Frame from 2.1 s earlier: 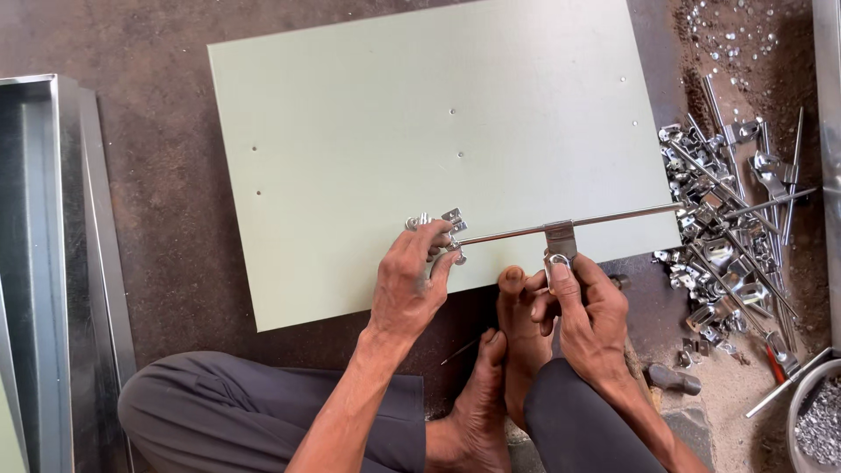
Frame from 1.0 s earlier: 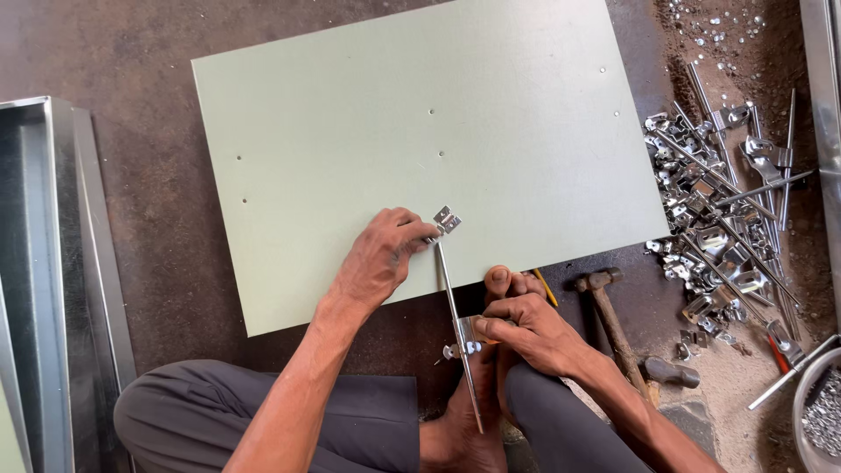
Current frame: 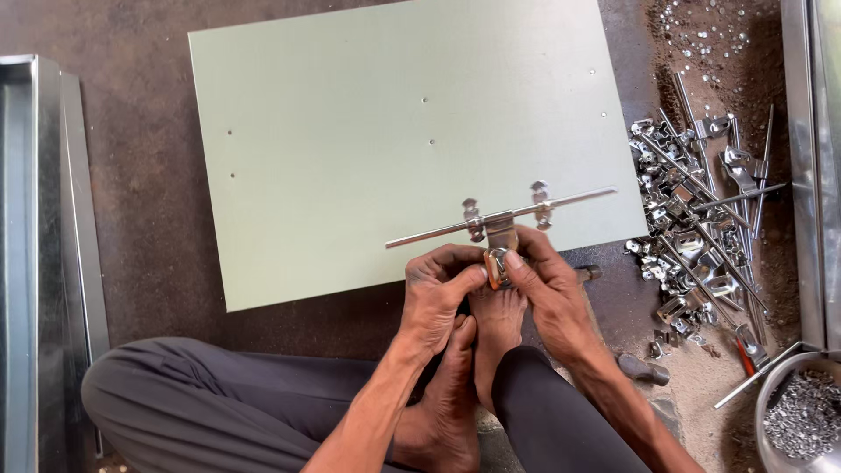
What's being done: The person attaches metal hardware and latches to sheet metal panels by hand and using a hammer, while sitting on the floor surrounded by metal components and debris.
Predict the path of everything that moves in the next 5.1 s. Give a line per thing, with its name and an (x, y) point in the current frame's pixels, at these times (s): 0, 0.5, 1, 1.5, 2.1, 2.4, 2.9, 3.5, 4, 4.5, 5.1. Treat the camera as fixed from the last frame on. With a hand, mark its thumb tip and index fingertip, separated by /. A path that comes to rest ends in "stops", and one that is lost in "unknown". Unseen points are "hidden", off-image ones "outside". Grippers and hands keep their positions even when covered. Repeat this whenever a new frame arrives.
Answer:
steel latch rod with hasp: (499, 222) (456, 233) (450, 240) (446, 238) (448, 234) (451, 237) (445, 240) (454, 246) (447, 241) stops
chrome rod guide bracket: (473, 219) (449, 254) (451, 256) (450, 251) (451, 254) (453, 257) stops
chrome rod guide bracket: (541, 205) (455, 200) (445, 206) (440, 204) (443, 204) (452, 193) (437, 173) stops
short yellow pencil: (531, 285) (531, 285) (531, 285) (531, 285) (531, 285) (531, 285) (531, 285) (569, 296) (471, 256) (470, 256) (447, 258)
left hand: (484, 273)/(488, 258) (421, 282)/(417, 262) (439, 270)/(435, 253) (439, 265)/(434, 252) (432, 224)/(428, 219) (443, 187)/(423, 176) (433, 185)/(404, 145) (444, 250)/(434, 149) (450, 251)/(435, 157) stops
right hand: (511, 259)/(497, 237) (486, 240)/(476, 227) (484, 252)/(462, 226) (493, 242)/(458, 221) (497, 246)/(463, 221) (493, 253)/(464, 221) (528, 259)/(530, 243) (558, 301)/(564, 276) (473, 264)/(474, 244) (464, 265)/(465, 247) (448, 272)/(445, 249)

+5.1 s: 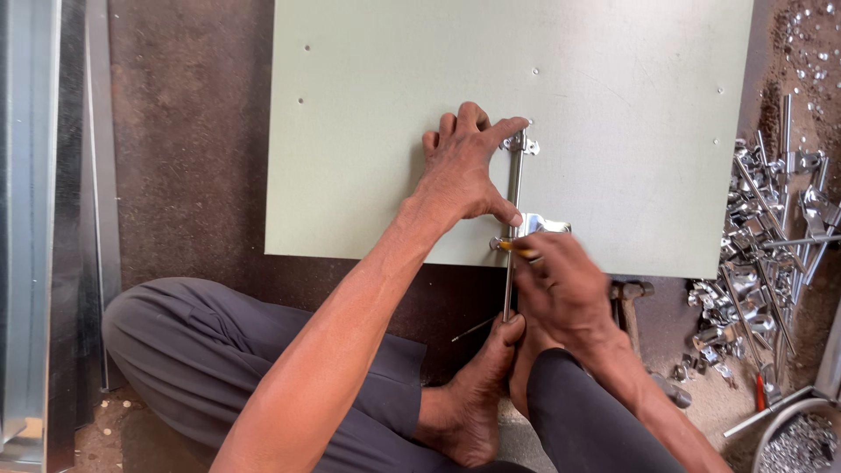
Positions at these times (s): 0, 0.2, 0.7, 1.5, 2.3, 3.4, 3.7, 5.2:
steel latch rod with hasp: (514, 226) (509, 229) (504, 230) (506, 229) (507, 221) (520, 228) (523, 231) (414, 313)
chrome rod guide bracket: (522, 145) (522, 145) (522, 145) (522, 145) (522, 145) (522, 145) (522, 145) (469, 295)
small chrome latch staple plate: hidden hidden hidden hidden hidden (556, 231) (558, 232) (602, 287)
short yellow pencil: (518, 248) (565, 161) (543, 149) (531, 147) (590, 234) (587, 254) (578, 251) (597, 302)
left hand: (513, 236)/(523, 127) (510, 239)/(524, 131) (505, 236)/(518, 136) (507, 239)/(517, 133) (514, 231)/(510, 132) (548, 250)/(553, 226) (551, 251)/(551, 228) (446, 316)/(476, 293)
right hand: (514, 263)/(520, 238) (563, 166)/(566, 157) (543, 153)/(544, 139) (531, 151)/(532, 138) (600, 226)/(584, 222) (589, 263)/(595, 247) (576, 265)/(579, 247) (610, 310)/(619, 300)

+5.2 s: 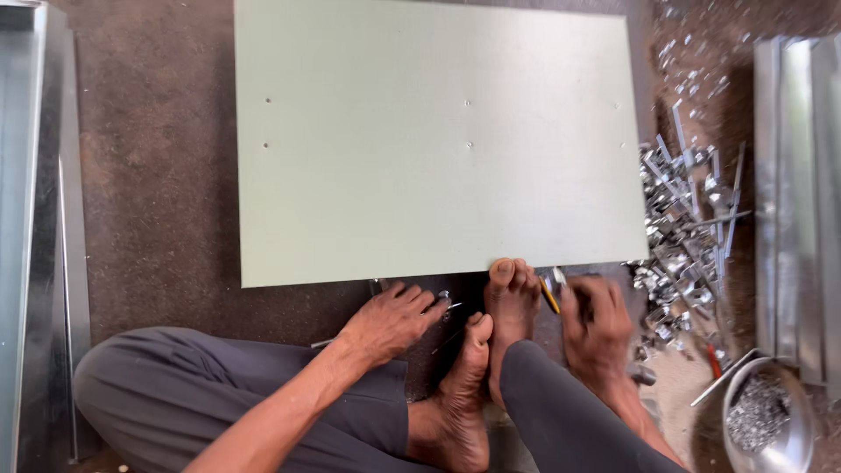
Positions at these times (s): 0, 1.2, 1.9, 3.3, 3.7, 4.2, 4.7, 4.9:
pale green sheet metal panel: (443, 141) (465, 167) (472, 165) stops
steel latch rod with hasp: (394, 322) (495, 307) stops
small chrome latch staple plate: (559, 276) (562, 325) stops
wooden-handled ball-peen hammer: (553, 289) (553, 289) (632, 354) (638, 311) (747, 329) (646, 293) (705, 264) (718, 267)
steel hole punch: hidden hidden (407, 283) (491, 233) (494, 234) (474, 214) (521, 208) (524, 209)
left hand: (424, 322)/(448, 297) (363, 285)/(371, 291) (435, 304)/(430, 280) (491, 243)/(493, 227) (491, 245)/(495, 228) (493, 229)/(501, 223) (519, 222)/(522, 206) (521, 223)/(523, 209)
right hand: (566, 292)/(572, 283) (604, 275)/(598, 276) (616, 395)/(623, 386) (618, 373)/(620, 340) (658, 385)/(663, 355) (620, 371)/(620, 342) (652, 366)/(654, 338) (636, 354)/(634, 329)

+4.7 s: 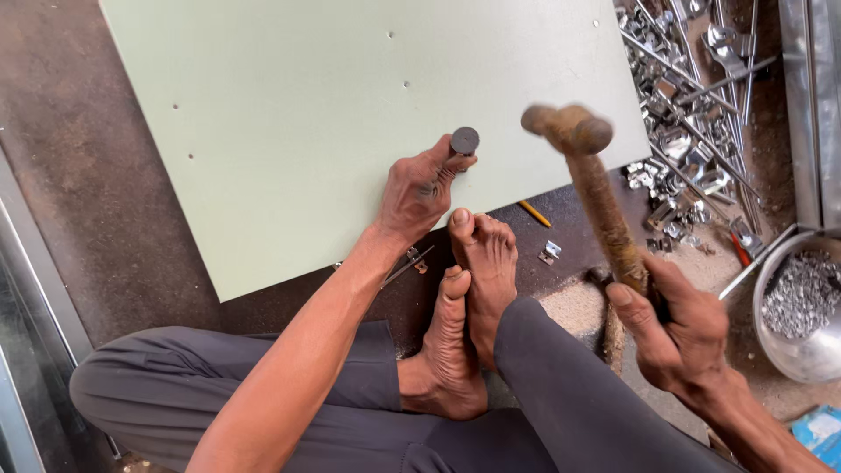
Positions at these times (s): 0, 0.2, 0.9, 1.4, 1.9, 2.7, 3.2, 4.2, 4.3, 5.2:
wooden-handled ball-peen hammer: (595, 191) (605, 194) (592, 206) (544, 210) (655, 114) (462, 184) (482, 175) (461, 178) (491, 160) (655, 110)
steel hole punch: (463, 145) (466, 145) (469, 163) (481, 169) (285, 162) (287, 128) (358, 128) (389, 141) (386, 138) (410, 129)
left hand: (463, 160)/(463, 141) (467, 161)/(464, 145) (472, 180)/(470, 163) (482, 192)/(481, 157) (317, 191)/(319, 145) (320, 127)/(330, 133) (375, 141)/(371, 134) (395, 155)/(393, 144) (393, 151)/(389, 138) (411, 144)/(406, 130)
right hand: (623, 291)/(625, 259) (604, 282)/(603, 253) (612, 296)/(613, 265) (523, 276)/(538, 224) (634, 209)/(645, 218) (502, 254)/(503, 220) (516, 248)/(526, 215) (517, 258)/(519, 226) (520, 253)/(522, 218) (545, 248)/(548, 213)

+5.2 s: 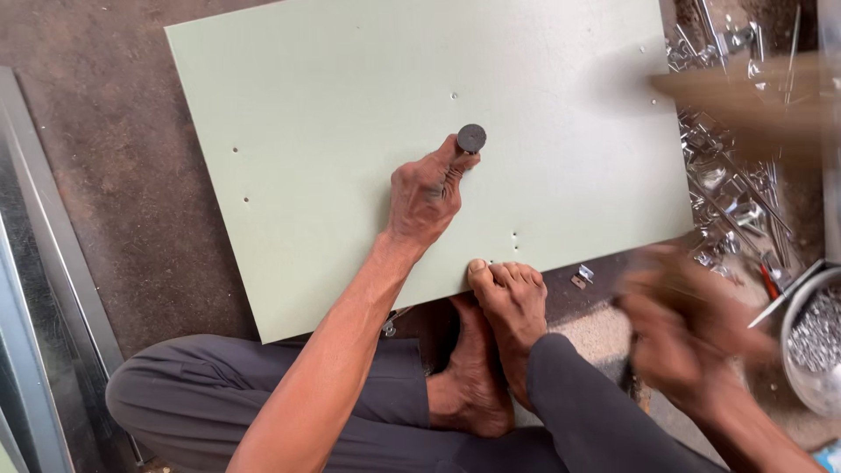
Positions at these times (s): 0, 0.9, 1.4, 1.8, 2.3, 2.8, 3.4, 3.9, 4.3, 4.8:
pale green sheet metal panel: (444, 147) (444, 147) (454, 149) (449, 115) stops
steel latch rod with hasp: (404, 309) (404, 309) (404, 309) (385, 296) (391, 269) (412, 273) (411, 280) stops
chrome rod guide bracket: (393, 325) (393, 325) (393, 325) (378, 301) (358, 270) (378, 282) (354, 303) (440, 295) (505, 256) (509, 268)
chrome rod guide bracket: (454, 269) (454, 269) (454, 269) (432, 267) (432, 252) (450, 250) stops
wooden-handled ball-peen hammer: (736, 145) (597, 331) stops
steel hole punch: (469, 141) (430, 324) hidden hidden hidden hidden hidden hidden hidden hidden
left hand: (469, 157)/(464, 141) (440, 342)/(433, 331) (323, 290)/(355, 285) (409, 337)/(383, 288) (378, 317)/(373, 285) (375, 294)/(372, 283) (359, 322)/(352, 292) (450, 329)/(445, 311) (514, 288)/(513, 268) (520, 308)/(520, 290)
right hand: (614, 279)/(620, 244) (496, 342)/(508, 307) (617, 250)/(603, 245) (643, 246)/(647, 231) (617, 209)/(624, 209) (618, 217)/(622, 212) (631, 190)/(627, 199) (628, 194)/(631, 200) (547, 295)/(539, 281) (538, 297)/(532, 280)

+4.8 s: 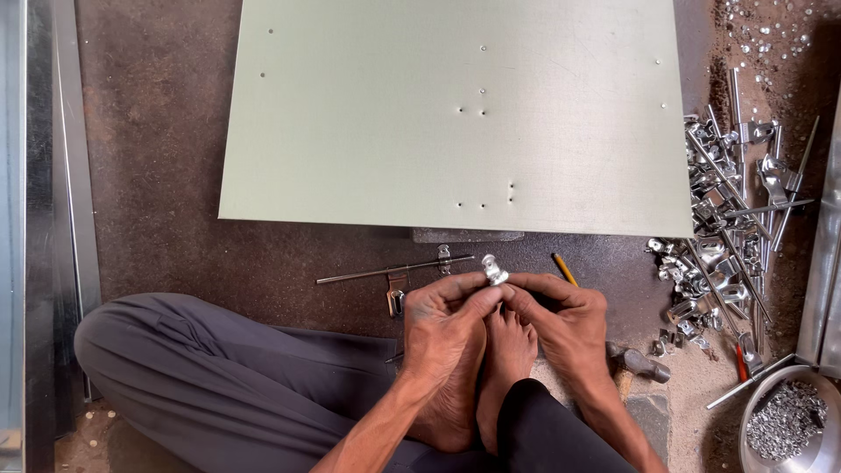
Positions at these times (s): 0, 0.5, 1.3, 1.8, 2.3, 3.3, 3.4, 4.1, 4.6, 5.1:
pale green sheet metal panel: (460, 100) (460, 100) (460, 100) (446, 104) outside (407, 82) (408, 77) (396, 103) (396, 96) (404, 95)
chrome rod guide bracket: (494, 271) (495, 286) (473, 200) (461, 212) hidden hidden hidden hidden hidden hidden
wooden-handled ball-peen hammer: (571, 352) (571, 352) (571, 352) (571, 352) (571, 352) (571, 352) (571, 352) (571, 352) (574, 347) (522, 271)
left hand: (496, 295)/(499, 280) (486, 300)/(489, 281) (458, 196)/(454, 192) (294, 216)/(301, 213) (543, 285)/(557, 281) (421, 177)/(427, 175) (420, 164)/(426, 167) (427, 252)/(429, 251) (431, 250)/(424, 232) (444, 252)/(428, 221)
right hand: (515, 293)/(513, 278) (508, 287)/(504, 273) (488, 205)/(489, 193) (450, 244)/(457, 202) (781, 121)/(809, 90) (458, 279)/(503, 200) (441, 255)/(485, 188) (548, 235)/(552, 234) (575, 363)/(596, 347) (554, 339)/(554, 343)

